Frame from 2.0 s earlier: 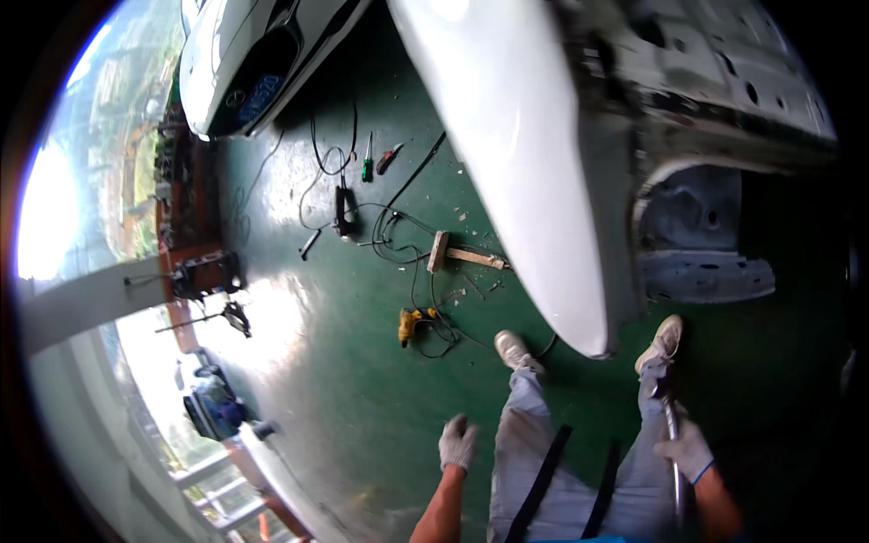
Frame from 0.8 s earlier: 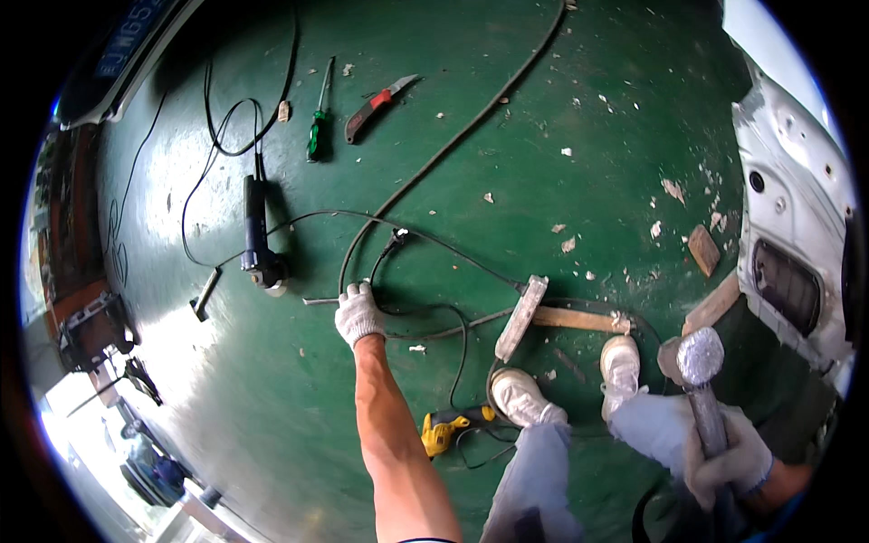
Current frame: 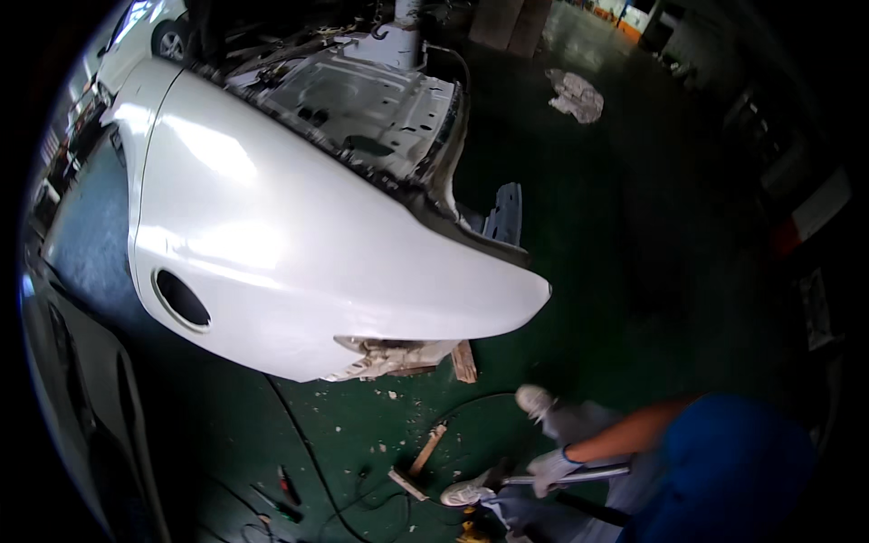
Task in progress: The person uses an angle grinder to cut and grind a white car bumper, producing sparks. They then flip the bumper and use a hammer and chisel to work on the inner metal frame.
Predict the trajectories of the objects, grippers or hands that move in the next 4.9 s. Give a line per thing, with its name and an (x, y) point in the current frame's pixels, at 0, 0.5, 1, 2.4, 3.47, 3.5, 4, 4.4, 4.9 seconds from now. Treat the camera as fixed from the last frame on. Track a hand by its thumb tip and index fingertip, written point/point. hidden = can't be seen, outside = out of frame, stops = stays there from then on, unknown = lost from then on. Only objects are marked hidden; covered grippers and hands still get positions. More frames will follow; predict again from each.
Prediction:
steel-handled sledge hammer: (546, 476) (621, 372) (610, 322) (600, 279) (607, 372) (608, 372) (608, 382) (600, 382) (602, 372)
long steel chisel: (390, 502) (448, 357) (521, 209) (516, 257) (510, 267) (509, 269) (496, 279) (516, 256) (527, 235)
left hand: outside (414, 411)/(407, 377) (567, 244)/(557, 221) (560, 281)/(560, 270) (559, 311)/(563, 298) (557, 312)/(561, 300) (531, 318)/(541, 309) (542, 293)/(558, 282) (546, 269)/(560, 244)
right hand: (540, 495)/(552, 489) (619, 387)/(620, 385) (607, 332)/(608, 328) (601, 286)/(600, 285) (603, 380)/(600, 381) (604, 380)/(601, 381) (601, 395)/(599, 389) (594, 398)/(589, 390) (592, 388)/(590, 378)

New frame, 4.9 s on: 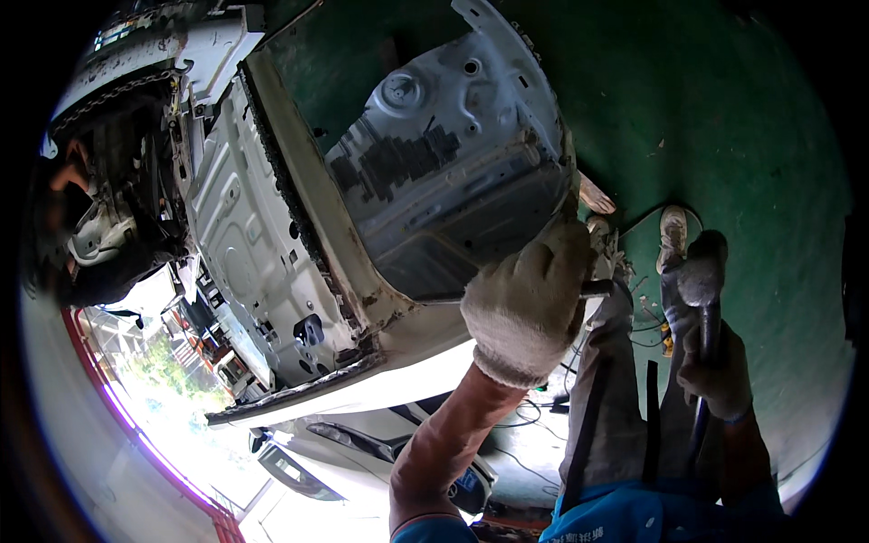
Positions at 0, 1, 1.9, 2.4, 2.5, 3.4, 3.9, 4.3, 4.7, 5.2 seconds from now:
steel-handled sledge hammer: (709, 333) (787, 356) (721, 311) (728, 309) (798, 312) (718, 267) (701, 213) (720, 158) (702, 140) (667, 120)
long steel chisel: (509, 295) (511, 300) (515, 314) (504, 270) (501, 264) (508, 319) (508, 269) (499, 266) (492, 250) (567, 168)
left hand: (580, 267)/(583, 217) (586, 272)/(575, 231) (603, 273)/(601, 240) (564, 224)/(561, 211) (563, 220)/(560, 206) (609, 290)/(606, 257) (593, 233)/(576, 212) (568, 215)/(549, 204) (573, 192)/(557, 166) (622, 172)/(588, 123)
right hand: (684, 377)/(691, 346) (757, 338)/(751, 322) (682, 343)/(696, 324) (692, 351)/(703, 317) (733, 327)/(744, 291) (690, 294)/(694, 280) (687, 240)/(686, 225) (711, 184)/(710, 174) (700, 172)/(696, 163) (665, 147)/(664, 140)

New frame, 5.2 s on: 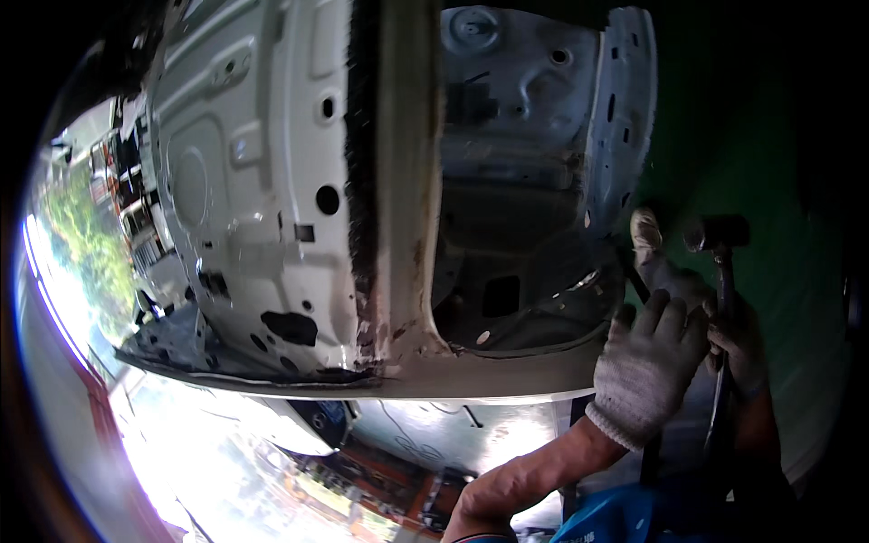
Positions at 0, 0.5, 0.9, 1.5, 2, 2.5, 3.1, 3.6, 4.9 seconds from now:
steel-handled sledge hammer: (724, 305) (652, 175) (599, 138) (597, 125) (583, 138) (578, 146) (485, 253) (507, 274) (504, 293)
long steel chisel: (654, 310) (587, 283) (576, 291) (576, 301) (576, 310) (573, 304) (574, 297) stops
left hand: (687, 349)/(700, 304) (642, 288)/(637, 252) (626, 296)/(622, 272) (579, 273)/(566, 253) (600, 277)/(600, 282) (611, 306)/(604, 295) (619, 314)/(610, 307) (612, 312)/(608, 302) (615, 310)/(611, 297)
right hand: (708, 323)/(709, 311) (646, 201)/(653, 197) (628, 151)/(614, 135) (616, 141)/(600, 129) (606, 148)/(591, 133) (591, 166)/(585, 159) (478, 266)/(469, 265) (502, 297)/(491, 292) (509, 305)/(494, 301)

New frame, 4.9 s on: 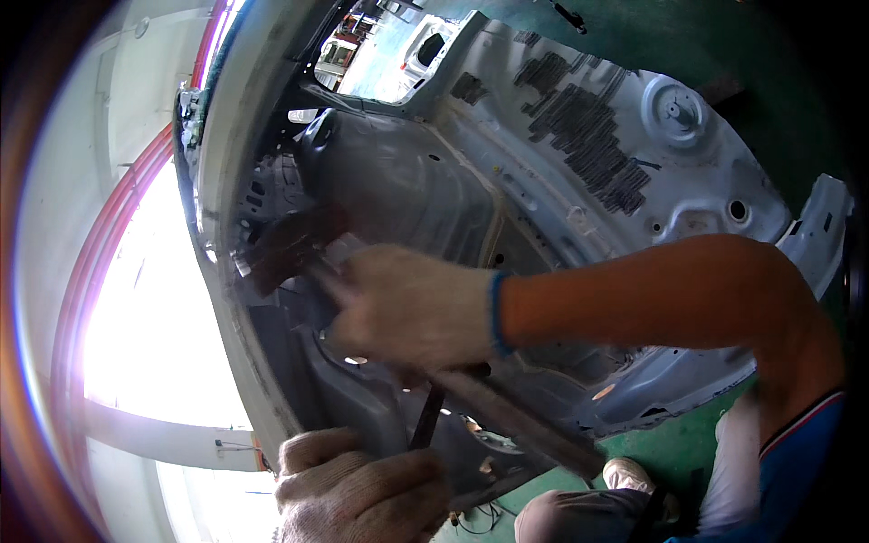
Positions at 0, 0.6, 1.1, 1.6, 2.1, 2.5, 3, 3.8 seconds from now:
steel-handled sledge hammer: (394, 339) (589, 294) (634, 401) (653, 487) (637, 487) (712, 530) outside outside
long steel chisel: (424, 432) (414, 401) (393, 389) (394, 369) (378, 367) (370, 364) (364, 372) (358, 376)
left hand: (437, 510)/(445, 494) (438, 479)/(437, 455) (502, 463)/(514, 430) (452, 410)/(484, 381) (410, 402)/(459, 383) (420, 398)/(439, 374) (400, 404)/(426, 389) (360, 418)/(400, 409)
right hand: (378, 354)/(377, 335) (544, 299)/(560, 288) (599, 373)/(611, 370) (622, 518)/(639, 464) (608, 527)/(632, 465) outside/(678, 518) outside outside

